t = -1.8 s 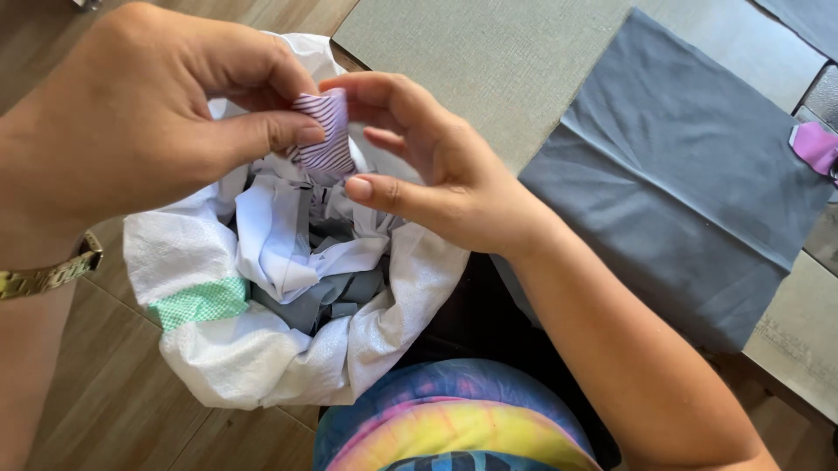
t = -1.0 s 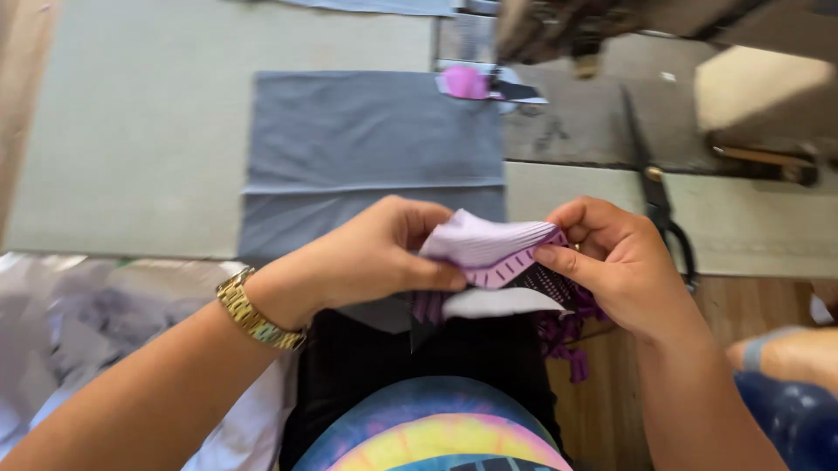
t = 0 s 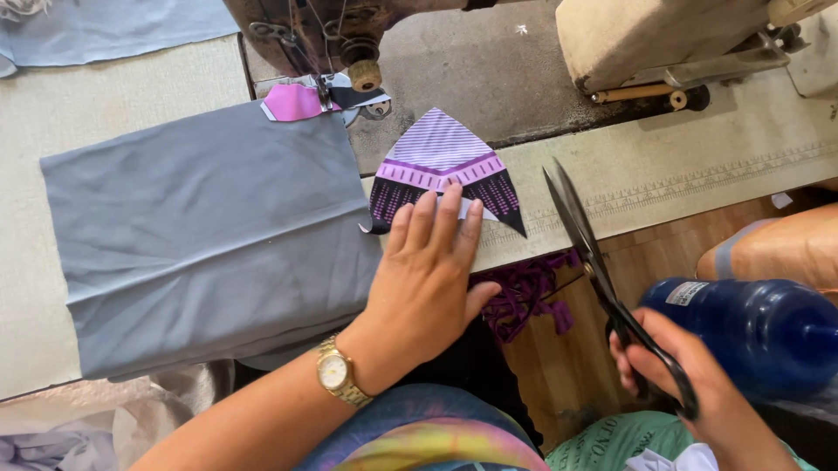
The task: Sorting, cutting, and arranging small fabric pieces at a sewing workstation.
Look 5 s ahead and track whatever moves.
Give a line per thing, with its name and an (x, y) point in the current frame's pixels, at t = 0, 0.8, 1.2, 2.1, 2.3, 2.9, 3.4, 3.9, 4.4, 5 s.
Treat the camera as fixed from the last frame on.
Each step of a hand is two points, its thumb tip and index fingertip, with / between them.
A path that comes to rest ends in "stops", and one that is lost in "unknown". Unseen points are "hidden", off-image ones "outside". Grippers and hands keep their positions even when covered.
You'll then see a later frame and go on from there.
black tailor's scissors: (598, 277) (567, 317) (549, 306) (524, 282) (517, 271) (563, 263) (552, 338) (531, 316) (519, 300) (506, 273)
purple patterned triangular fabric piece: (441, 170) (472, 178) (473, 185) (475, 203) (473, 199) (516, 174) (523, 175) stops
left hand: (498, 289)/(479, 205) (486, 290)/(479, 230) (473, 290)/(480, 244) (471, 302)/(482, 258) (471, 304)/(482, 260) (440, 278)/(450, 241) (461, 268)/(454, 242) (454, 288)/(455, 255) (448, 291)/(459, 266) (443, 277)/(453, 270)
right hand: (631, 351)/(611, 346) (628, 400)/(594, 358) (583, 386)/(589, 384) (542, 339)/(546, 342) (539, 327)/(548, 335) (623, 334)/(586, 332) (603, 418)/(568, 388) (560, 391)/(571, 391) (549, 372)/(562, 371) (538, 333)/(549, 336)

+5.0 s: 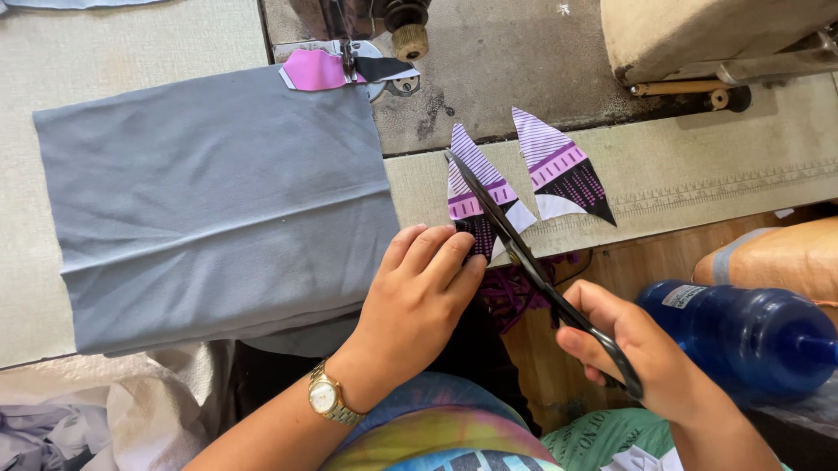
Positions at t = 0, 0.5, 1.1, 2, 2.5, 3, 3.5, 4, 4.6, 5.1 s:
black tailor's scissors: (532, 268) (585, 207) (562, 124) (563, 131) stops
pointed black and purple fabric strip: hidden (414, 224) (338, 163) (354, 109) (365, 105) (363, 101) (359, 101) (353, 101) (356, 92) (357, 79)
purple striped fabric strip: hidden (534, 168) (538, 148) stops
pink and black fabric scrap: (321, 69) (321, 69) (321, 69) (321, 69) (321, 69) (321, 69) (321, 69) (318, 64) (315, 52) (311, 41)
left hand: (469, 269)/(479, 262) (362, 244)/(394, 232) (312, 142)/(338, 133) (308, 108)/(315, 80) (346, 161)/(350, 114) (347, 166)/(355, 116) (341, 168)/(350, 115) (342, 167)/(344, 103) (340, 160)/(341, 88) (336, 153)/(337, 75)
right hand: (558, 332)/(567, 335) (590, 276)/(619, 286) (557, 190)/(582, 142) (379, 105)/(387, 107) (388, 96)/(404, 92) (365, 196)/(371, 112) (373, 207)/(364, 97) (356, 211)/(360, 94) (353, 192)/(365, 78) (348, 176)/(367, 69)

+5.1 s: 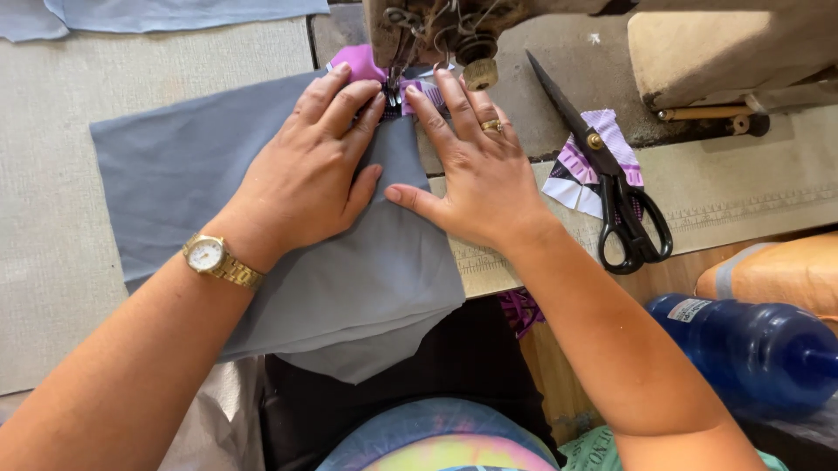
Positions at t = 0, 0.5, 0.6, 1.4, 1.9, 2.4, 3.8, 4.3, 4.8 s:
black tailor's scissors: (600, 154) (600, 154) (600, 154) (635, 150) (638, 158) (632, 144) stops
pointed black and purple fabric strip: (401, 99) (400, 86) (397, 85) stops
purple striped fabric strip: (574, 169) (574, 169) (574, 169) (582, 156) (497, 180) (427, 235) (422, 162) (395, 119) (387, 118)
pink and black fabric scrap: (359, 63) (351, 49) stops
left hand: (380, 170)/(383, 95) (376, 159)/(379, 82) (373, 155)/(367, 69) (567, 175)/(547, 168) (444, 211)/(460, 198) (388, 245)/(447, 229) (357, 158)/(356, 156) (337, 123)/(337, 110) (338, 125)/(336, 107)
right hand: (388, 192)/(411, 91) (388, 185)/(412, 85) (411, 173)/(435, 75) (681, 228)/(654, 205) (650, 243)/(661, 208) (446, 237)/(430, 184) (467, 154)/(473, 127) (437, 105)/(443, 81) (443, 106)/(448, 85)

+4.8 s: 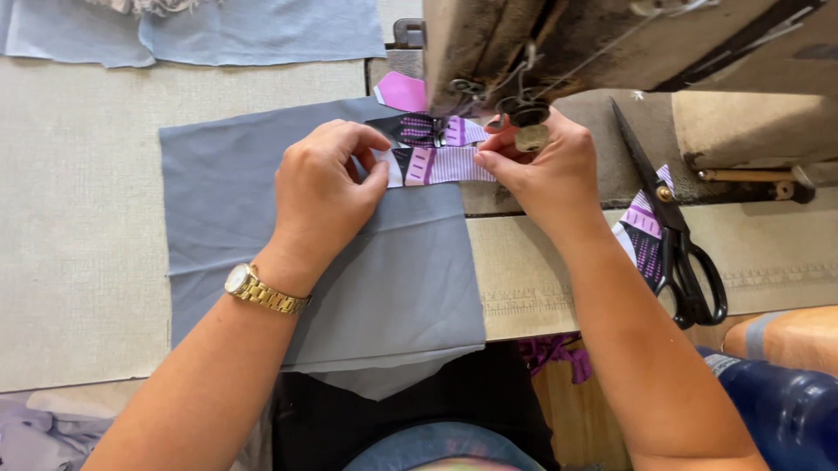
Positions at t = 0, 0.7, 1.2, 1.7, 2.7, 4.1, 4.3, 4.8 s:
purple striped fabric strip: (432, 165) (535, 268) (551, 276) (548, 274) (430, 171) (443, 167) stops
left hand: (384, 165)/(384, 149) (485, 275)/(492, 254) (543, 336)/(542, 296) (498, 276)/(486, 273) (402, 174)/(407, 160) (404, 201)/(436, 174) (404, 198)/(433, 166) (403, 196)/(435, 159)
right hand: (485, 155)/(492, 137) (570, 257)/(590, 236) (679, 309)/(694, 268) (677, 305)/(687, 278) (469, 189)/(473, 148) (474, 197)/(447, 174) (475, 198)/(449, 176) (478, 197)/(454, 169)

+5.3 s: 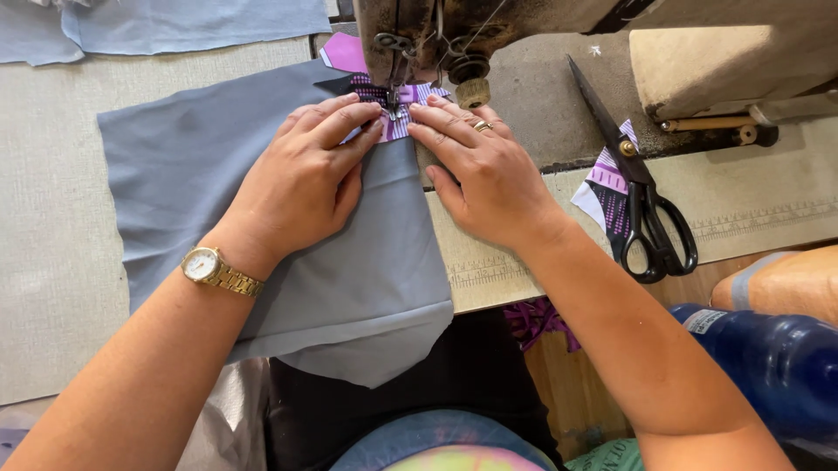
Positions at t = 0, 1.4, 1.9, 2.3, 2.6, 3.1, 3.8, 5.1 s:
black tailor's scissors: (632, 164) (632, 164) (632, 164) (642, 167) (655, 180) (656, 335) (603, 368) (616, 260)
purple patterned triangular fabric piece: (606, 181) (606, 181) (606, 181) (606, 181) (606, 181) (540, 215) (537, 226) (568, 145)
pointed black and purple fabric strip: (389, 92) (363, 70) (346, 74) stops
purple striped fabric strip: (394, 126) (393, 100) stops
pink and black fabric scrap: (343, 52) (353, 35) (345, 34) stops
left hand: (356, 163)/(386, 124) (357, 71)/(332, 58) (333, 81)/(320, 70) (319, 79)/(310, 79) (578, 271)/(592, 246) (532, 282)/(528, 259) (545, 297)/(527, 291) (464, 285)/(468, 281)
right hand: (431, 166)/(408, 128) (452, 148)/(450, 122) (648, 198)/(659, 175) (649, 258)/(676, 221) (712, 244)/(681, 231) (748, 430)/(668, 383) (663, 457)/(615, 429) (608, 328)/(639, 317)

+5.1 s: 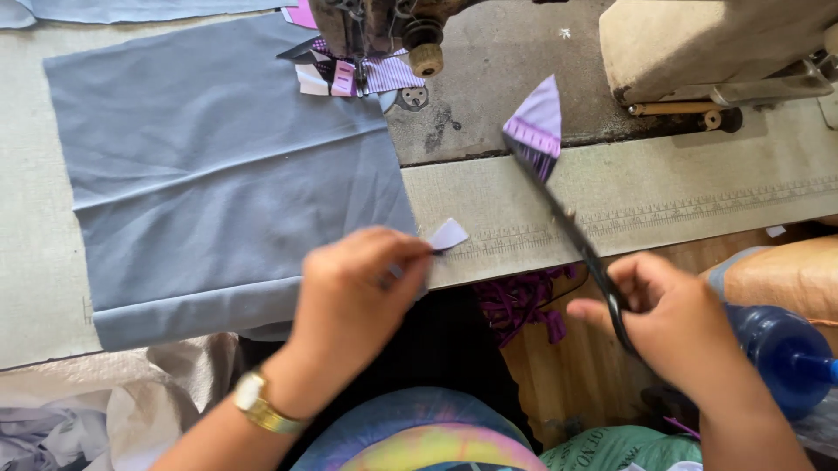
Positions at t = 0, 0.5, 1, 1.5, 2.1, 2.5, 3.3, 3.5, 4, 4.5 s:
black tailor's scissors: (580, 242) (540, 138) (552, 150) (552, 150) (552, 150) (552, 150) (552, 150) (552, 150) (567, 162) (618, 206)
purple patterned triangular fabric piece: (536, 128) (534, 73) (534, 73) (534, 73) (534, 73) (534, 73) (534, 73) (534, 73) (534, 73) (541, 65)
small white and black fabric strip: (443, 238) (353, 191) (366, 179) (371, 110) (372, 103) (364, 102) (370, 99) (367, 89) stops
left hand: (425, 263)/(428, 258) (301, 180)/(327, 178) (346, 183)/(332, 189) (326, 96)/(316, 108) (348, 175)/(357, 115) (349, 176)/(354, 108) (341, 172)/(353, 104) (338, 164)/(352, 94) (414, 180)/(400, 189) (539, 126)/(542, 105)
right hand: (573, 310)/(603, 299) (535, 201)/(533, 174) (391, 183)/(393, 179) (392, 99)/(400, 92) (377, 200)/(371, 161) (381, 202)/(375, 159) (375, 202)/(374, 156) (379, 196)/(374, 150) (564, 240)/(591, 192) (601, 296)/(612, 279)

